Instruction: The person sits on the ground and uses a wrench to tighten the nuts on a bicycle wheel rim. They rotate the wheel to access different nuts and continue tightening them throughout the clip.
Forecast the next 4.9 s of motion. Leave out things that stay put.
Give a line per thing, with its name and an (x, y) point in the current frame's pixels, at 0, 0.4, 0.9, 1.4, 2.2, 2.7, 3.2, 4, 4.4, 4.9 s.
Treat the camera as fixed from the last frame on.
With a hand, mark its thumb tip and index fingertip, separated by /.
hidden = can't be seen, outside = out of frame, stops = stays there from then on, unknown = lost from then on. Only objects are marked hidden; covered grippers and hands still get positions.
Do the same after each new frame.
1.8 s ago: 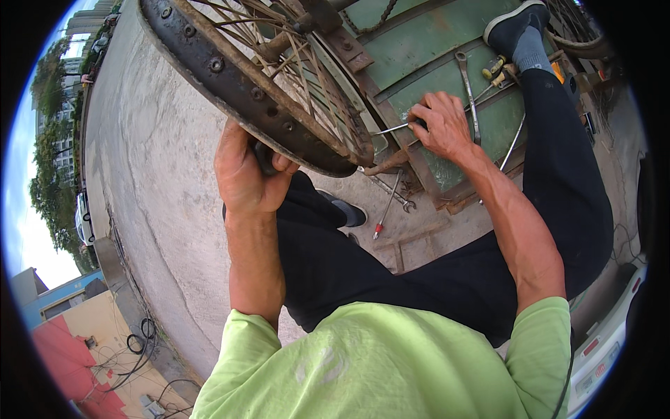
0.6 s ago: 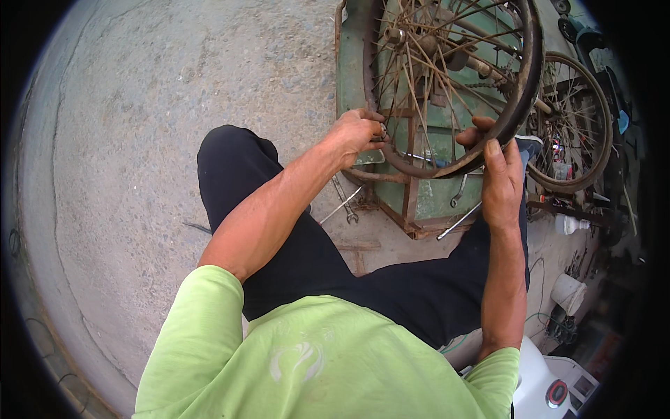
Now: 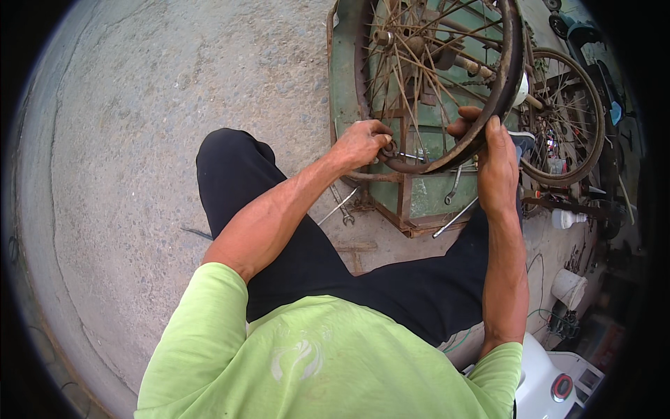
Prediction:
rusty spoked wheel without tire: (434, 58) (434, 57) (435, 57) (436, 58) (434, 56) (436, 58) (437, 40) (443, 38) (440, 41) (439, 43)
small round spoke wrench: (388, 150) (387, 151) (385, 151) (381, 153) (391, 149) (395, 144) (396, 147) (401, 146) (405, 150) (401, 146)
left hand: (387, 138)/(387, 135) (383, 137)/(387, 141) (376, 147)/(385, 142) (373, 153)/(386, 144) (395, 137)/(392, 142) (399, 140)/(389, 138) (399, 149)/(396, 134) (407, 153)/(401, 145) (415, 152)/(398, 140) (411, 149)/(390, 141)

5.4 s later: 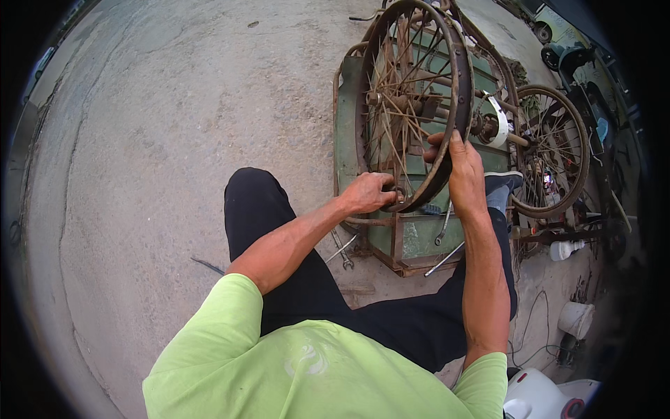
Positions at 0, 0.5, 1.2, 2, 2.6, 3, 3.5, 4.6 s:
small round spoke wrench: (397, 194) (395, 184) (392, 191) (398, 191) (400, 193) (391, 194) (381, 174) (396, 190)
left hand: (400, 195)/(386, 190) (394, 186)/(388, 184) (387, 190)/(395, 185) (402, 193)/(402, 196) (405, 197)/(391, 188) (390, 198)/(387, 186) (381, 178)/(379, 168) (390, 189)/(392, 180)
right hand: (457, 130)/(434, 140) (463, 131)/(437, 141) (465, 133)/(437, 142) (469, 126)/(441, 135) (464, 135)/(439, 143) (459, 142)/(434, 150) (456, 155)/(431, 159) (450, 170)/(427, 171)

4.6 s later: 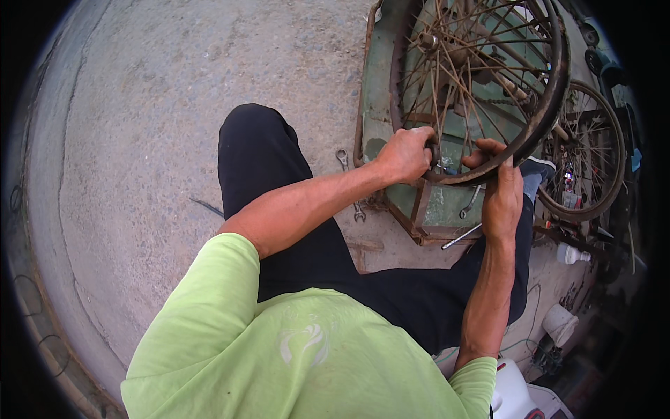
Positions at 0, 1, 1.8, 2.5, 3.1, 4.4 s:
small round spoke wrench: (432, 152) (429, 152) (421, 149) (420, 149) (419, 149) (426, 154)
left hand: (426, 150)/(429, 139) (435, 160)/(429, 148) (431, 157)/(422, 148) (431, 156)/(409, 141) (428, 161)/(406, 150) (431, 165)/(417, 160)
right hand: (510, 153)/(479, 143) (507, 154)/(476, 142) (524, 165)/(490, 143) (510, 162)/(484, 143) (459, 128)/(442, 127) (451, 115)/(425, 127)

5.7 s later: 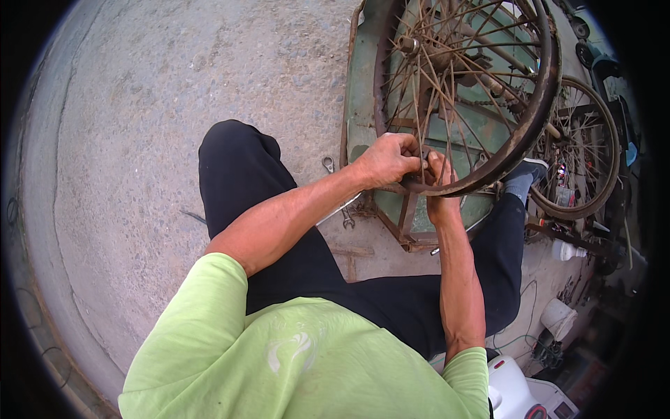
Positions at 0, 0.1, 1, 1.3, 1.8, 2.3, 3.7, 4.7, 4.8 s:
rusty spoked wheel without tire: (463, 68) (462, 68) (461, 67) (459, 68) (458, 66) (462, 69) (457, 66) (440, 61) (436, 60)
small round spoke wrench: (424, 157) (424, 156) (405, 146) (420, 168) (421, 167) (437, 166) (421, 160) hidden hidden
left hand: (423, 162)/(415, 162) (422, 160)/(415, 161) (404, 149)/(404, 145) (417, 168)/(423, 168) (414, 163)/(424, 154) (441, 165)/(444, 166) (423, 167)/(412, 158) (406, 152)/(396, 156) (406, 153)/(395, 158)
right hand: (436, 152)/(423, 149) (436, 153)/(423, 149) (438, 159)/(426, 154) (435, 163)/(420, 159) (434, 163)/(422, 159) (444, 169)/(430, 165) (419, 162)/(412, 160) unknown

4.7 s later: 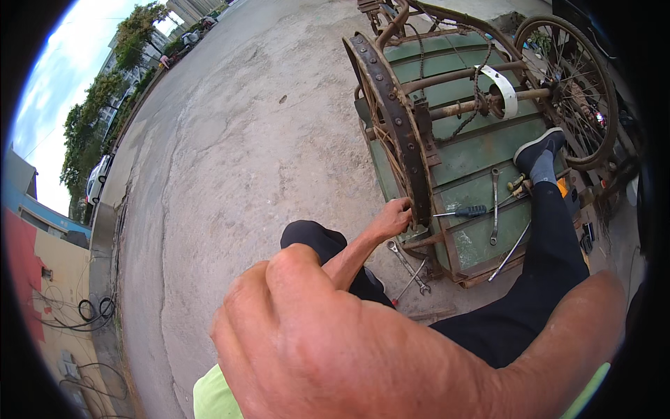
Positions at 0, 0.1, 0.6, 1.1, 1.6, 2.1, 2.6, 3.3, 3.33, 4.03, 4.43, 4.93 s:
rusty spoked wheel without tire: (389, 131) (385, 132) (394, 123) (393, 124) (388, 125) (393, 132) (393, 132) (379, 137) (380, 137) (372, 139) stops
small round spoke wrench: hidden hidden hidden hidden hidden (412, 208) (389, 200) (392, 204) stops
left hand: (415, 206)/(414, 213) (413, 207)/(412, 215) (423, 208)/(419, 210) (428, 205)/(424, 202) (422, 215)/(419, 208) (412, 202)/(411, 201) (384, 201)/(391, 190) (379, 195)/(391, 198) (379, 195)/(392, 198) (382, 199)/(393, 201) stops
right hand: (253, 311)/(200, 311) (245, 315)/(194, 315) (431, 182)/(421, 152) (437, 171)/(424, 166) (433, 200)/(428, 200) (435, 205)/(430, 204) (468, 208)/(469, 199) (449, 218)/(450, 210) (449, 218)/(450, 210) (445, 217)/(445, 212) stops

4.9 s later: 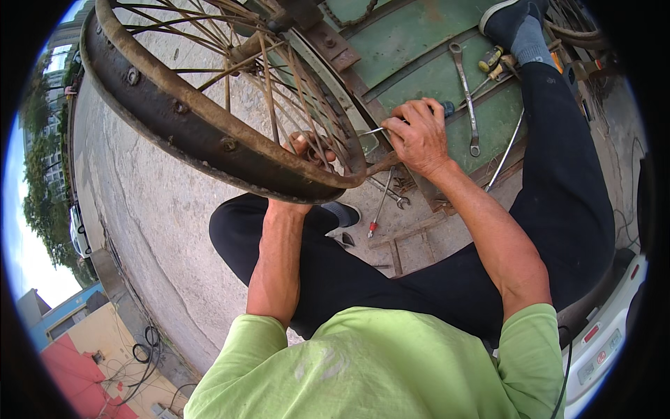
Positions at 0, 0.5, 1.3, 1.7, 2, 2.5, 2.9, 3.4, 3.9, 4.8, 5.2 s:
left hand: (295, 140)/(312, 138) (295, 140)/(311, 137) (295, 141)/(311, 137) (294, 140)/(311, 138) (294, 138)/(309, 139) (291, 138)/(304, 141) (289, 139)/(300, 143) (297, 138)/(302, 144) (320, 130)/(317, 140) (276, 149)/(287, 143) (285, 206)/(295, 166)

